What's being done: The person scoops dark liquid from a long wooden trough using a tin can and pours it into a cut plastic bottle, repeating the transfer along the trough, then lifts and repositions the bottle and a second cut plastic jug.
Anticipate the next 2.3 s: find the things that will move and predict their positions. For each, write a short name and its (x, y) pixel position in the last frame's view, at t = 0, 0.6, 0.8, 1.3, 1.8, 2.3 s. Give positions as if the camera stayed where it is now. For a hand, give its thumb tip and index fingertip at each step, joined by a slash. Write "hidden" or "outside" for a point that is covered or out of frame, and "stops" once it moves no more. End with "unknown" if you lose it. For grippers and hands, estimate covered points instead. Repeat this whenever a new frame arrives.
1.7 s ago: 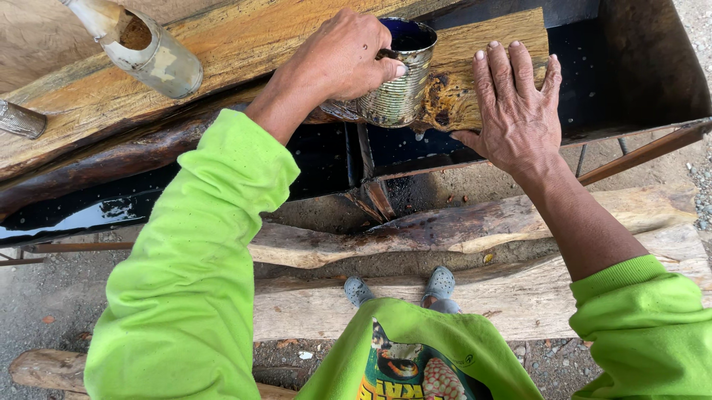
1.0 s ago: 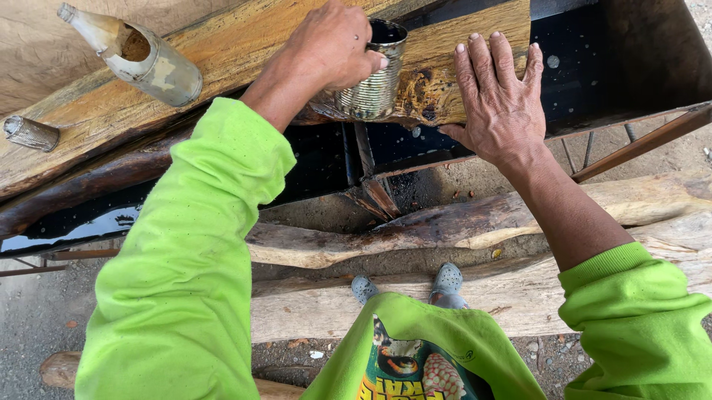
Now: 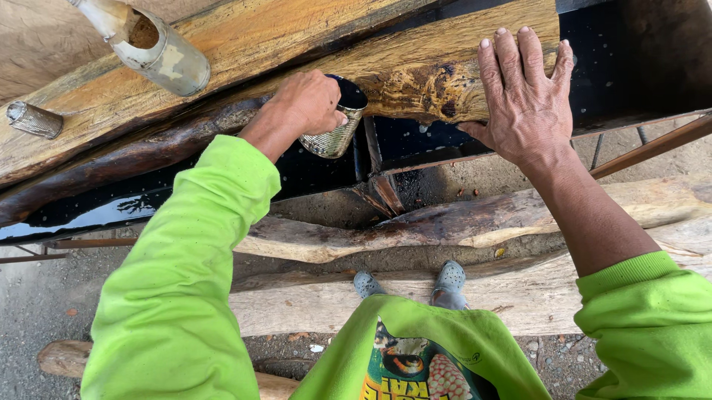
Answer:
ribbed tin can with dark blue inside: (335, 118) (372, 107) (355, 100) (322, 115) (334, 110) (306, 123)
left hand: (346, 123)/(318, 122) (379, 106)/(355, 100) (349, 101)/(330, 100) (328, 119)/(305, 117) (328, 110)/(312, 113) (313, 126)/(296, 127)
right hand: (460, 131)/(490, 51) (456, 131)/(487, 51) (461, 131)/(491, 55) (471, 133)/(500, 45) (478, 134)/(510, 56) (503, 136)/(541, 63)

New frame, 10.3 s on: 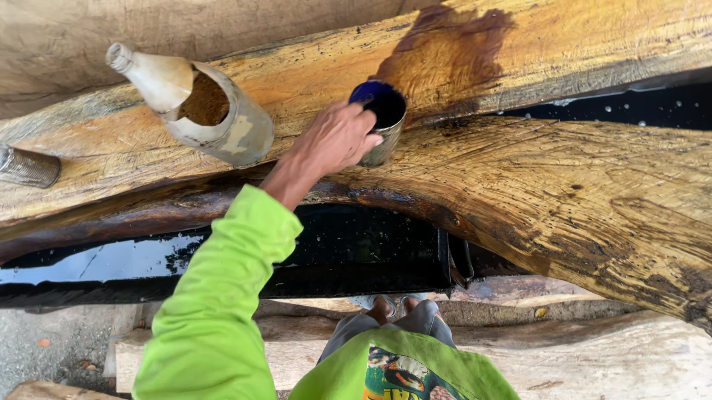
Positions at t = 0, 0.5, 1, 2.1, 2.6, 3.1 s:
ribbed tin can with dark blue inside: (378, 122) (312, 170) (379, 171) (411, 136) (461, 59) (467, 68)
cut white plastic bottle: (206, 111) (206, 111) (206, 111) (206, 111) (206, 111) (253, 89)
left hand: (376, 140)/(360, 133) (322, 182)/(308, 180) (394, 186)/(379, 190) (371, 240)/(347, 210) (314, 283)/(302, 276) (269, 16)/outside

